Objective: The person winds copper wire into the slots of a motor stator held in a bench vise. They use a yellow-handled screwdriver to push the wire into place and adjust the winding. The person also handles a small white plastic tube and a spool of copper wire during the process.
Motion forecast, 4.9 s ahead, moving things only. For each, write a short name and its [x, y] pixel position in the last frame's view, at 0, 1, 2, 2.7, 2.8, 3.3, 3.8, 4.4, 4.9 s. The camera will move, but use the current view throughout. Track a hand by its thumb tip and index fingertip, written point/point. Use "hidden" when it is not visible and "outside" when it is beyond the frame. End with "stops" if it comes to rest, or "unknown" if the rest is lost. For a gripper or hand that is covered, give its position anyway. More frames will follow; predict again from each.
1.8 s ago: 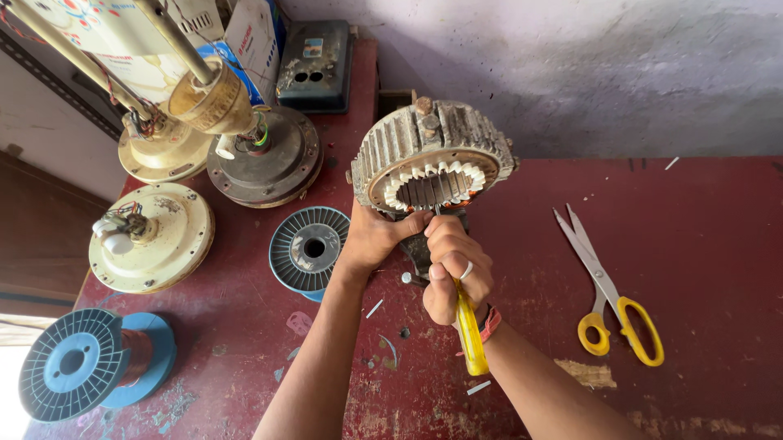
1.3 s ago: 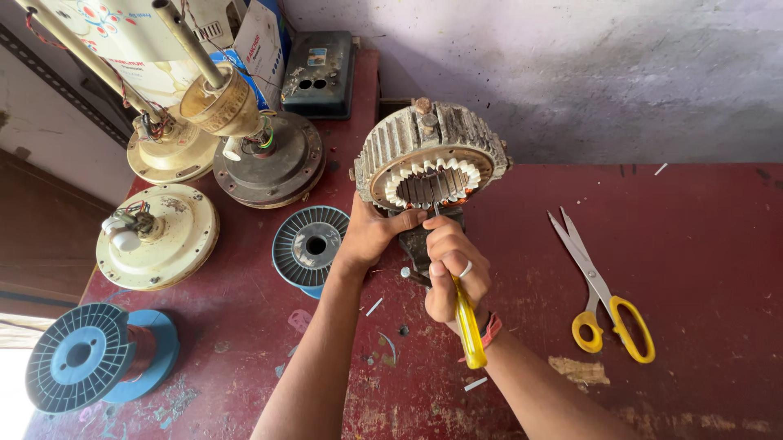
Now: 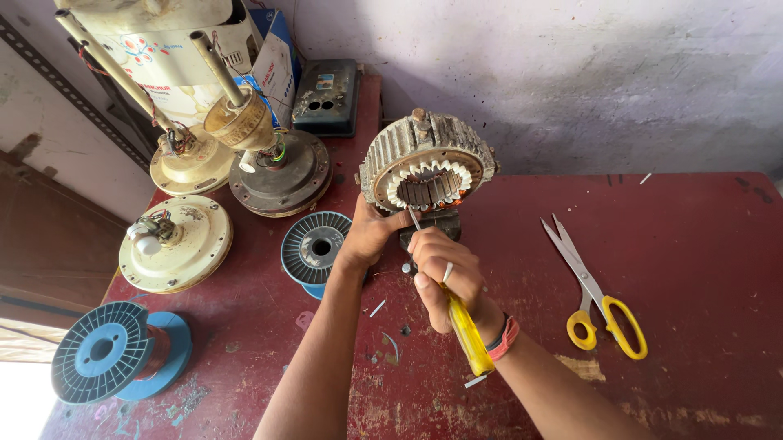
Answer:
yellow-handled screwdriver: [459, 315] [443, 310] [422, 300] [447, 332] [446, 332] [426, 319] [418, 312] [434, 296] [428, 304]
right hand: [417, 272]/[432, 285] [410, 280]/[428, 283] [400, 270]/[415, 270] [415, 293]/[431, 300] [418, 294]/[432, 301] [404, 288]/[420, 288] [400, 284]/[416, 282] [412, 273]/[428, 272] [407, 281]/[423, 278]

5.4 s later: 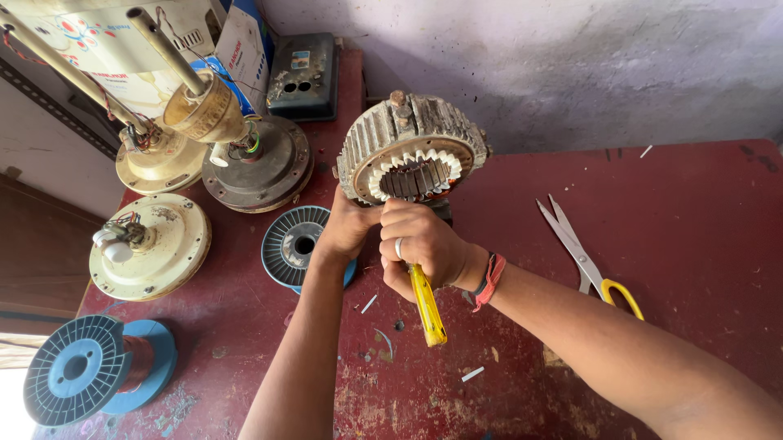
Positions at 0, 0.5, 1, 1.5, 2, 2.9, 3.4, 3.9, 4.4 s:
yellow-handled screwdriver: [421, 288] [419, 303] [423, 298] [424, 311] [440, 327] [520, 182] [499, 214] [509, 189] [489, 218]
right hand: [391, 260]/[408, 265] [392, 273]/[406, 276] [388, 264]/[411, 270] [393, 274]/[413, 279] [403, 298]/[428, 302] [473, 171]/[475, 190] [455, 190]/[458, 206] [462, 168]/[462, 187] [451, 187]/[446, 211]

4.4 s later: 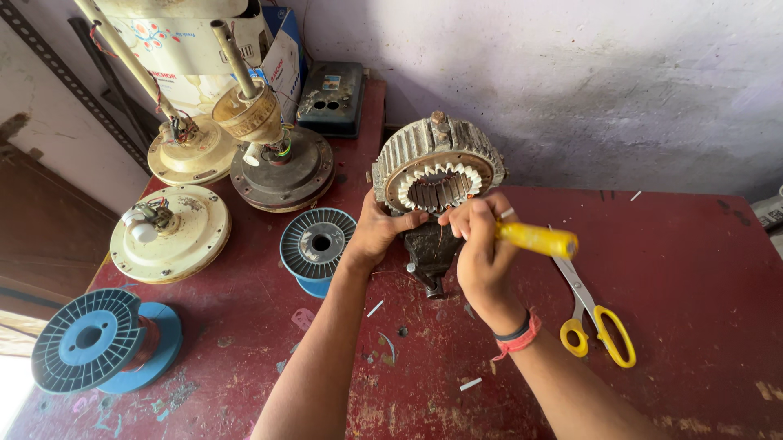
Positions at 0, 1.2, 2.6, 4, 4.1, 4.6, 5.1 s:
yellow-handled screwdriver: [511, 232] [501, 296] [460, 286] [472, 304] [477, 305] [464, 312] [456, 314]
right hand: [479, 201]/[472, 223] [464, 252]/[471, 265] [437, 238]/[435, 246] [449, 255]/[447, 266] [455, 255]/[449, 262] [450, 258]/[441, 262] [436, 261]/[437, 271]

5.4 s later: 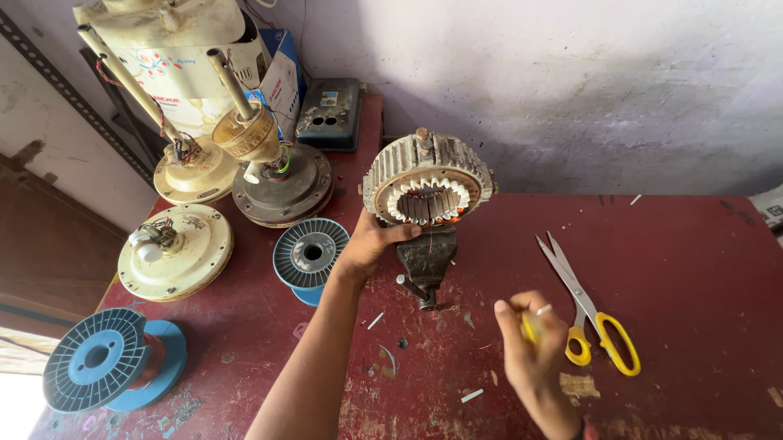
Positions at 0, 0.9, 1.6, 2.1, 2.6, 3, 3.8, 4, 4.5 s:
yellow-handled screwdriver: [530, 330] [515, 341] stops
strand of copper wire: hidden [434, 240] [424, 276] [434, 257] [431, 252] [462, 268] [413, 311] [402, 314] [461, 339]
left hand: [416, 232]/[407, 189] [378, 272]/[375, 265] [394, 284]/[427, 252] [395, 275]/[414, 248] [408, 245]/[407, 243] [397, 316]/[395, 284] [293, 328]/[295, 347] [266, 336]/[261, 353] [270, 332]/[225, 300]
right hand: [505, 306]/[505, 313] [492, 291]/[496, 290] [420, 310]/[424, 308] [447, 242]/[449, 240] [456, 260]/[452, 254] [492, 285]/[486, 281] [512, 280]/[508, 274] [521, 282]/[517, 277] [507, 308]/[494, 312]

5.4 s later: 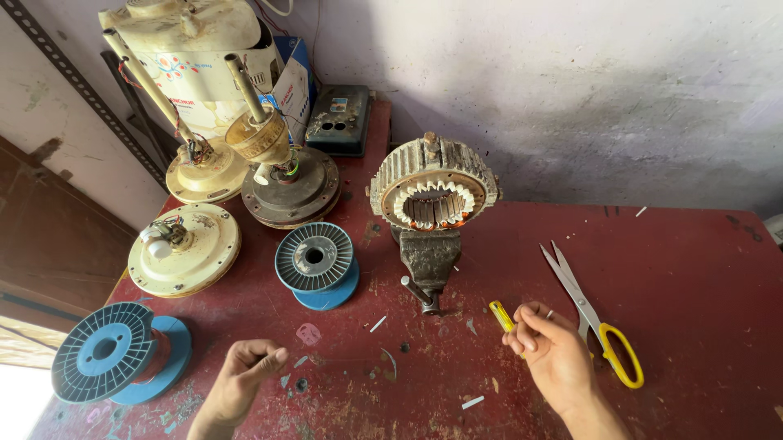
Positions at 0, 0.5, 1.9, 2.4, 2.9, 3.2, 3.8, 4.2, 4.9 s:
strand of copper wire: [410, 352] [465, 289] [435, 222] [426, 208] [426, 225] [415, 227] [411, 229] [435, 226] [443, 237]
left hand: [285, 354]/[280, 373] [347, 317]/[340, 276] [341, 149]/[389, 166] [372, 141]/[415, 170] [367, 151]/[407, 170] [367, 156]/[407, 169] [362, 181]/[387, 185] [367, 193]/[383, 197] [377, 189]/[399, 195]
right hand: [531, 313]/[522, 319] [491, 345]/[484, 359] [444, 214]/[444, 221] [432, 213]/[434, 220] [433, 228]/[433, 232] [414, 235]/[421, 227] [416, 236]/[417, 235] [434, 233]/[434, 249] [441, 249]/[437, 257]

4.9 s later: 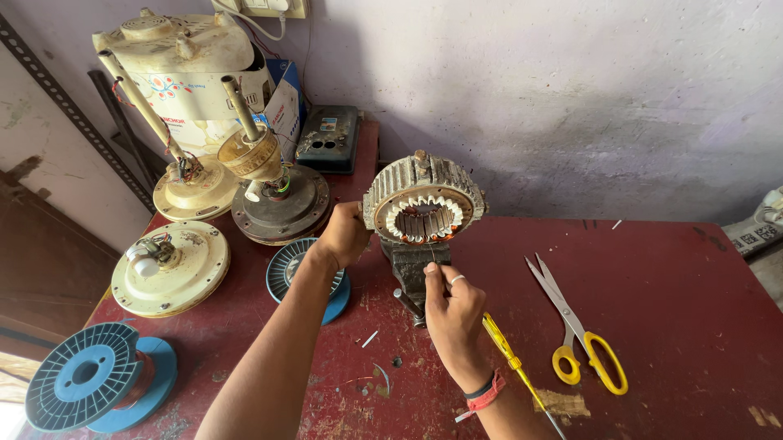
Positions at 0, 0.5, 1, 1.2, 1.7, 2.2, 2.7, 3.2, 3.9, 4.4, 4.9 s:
strand of copper wire: [433, 254] [434, 254] [424, 266] [427, 264] [431, 273] [427, 286] [426, 291] [422, 258] [434, 280] [423, 291] [426, 288]
left hand: [367, 208]/[389, 214] [369, 218]/[385, 221] [364, 247]/[384, 194] [399, 252]/[387, 199] [408, 251]/[404, 209] [408, 248]/[403, 210] [412, 251]/[407, 213] stops
right hand: [431, 266]/[428, 274] [433, 266]/[433, 280] [424, 283]/[420, 306] [430, 278]/[428, 303] [434, 292]/[435, 320] [430, 323]/[431, 348] [435, 353]/[436, 355] [425, 263]/[424, 262] [443, 303]/[441, 299] [423, 338]/[421, 347] [440, 319]/[437, 333]

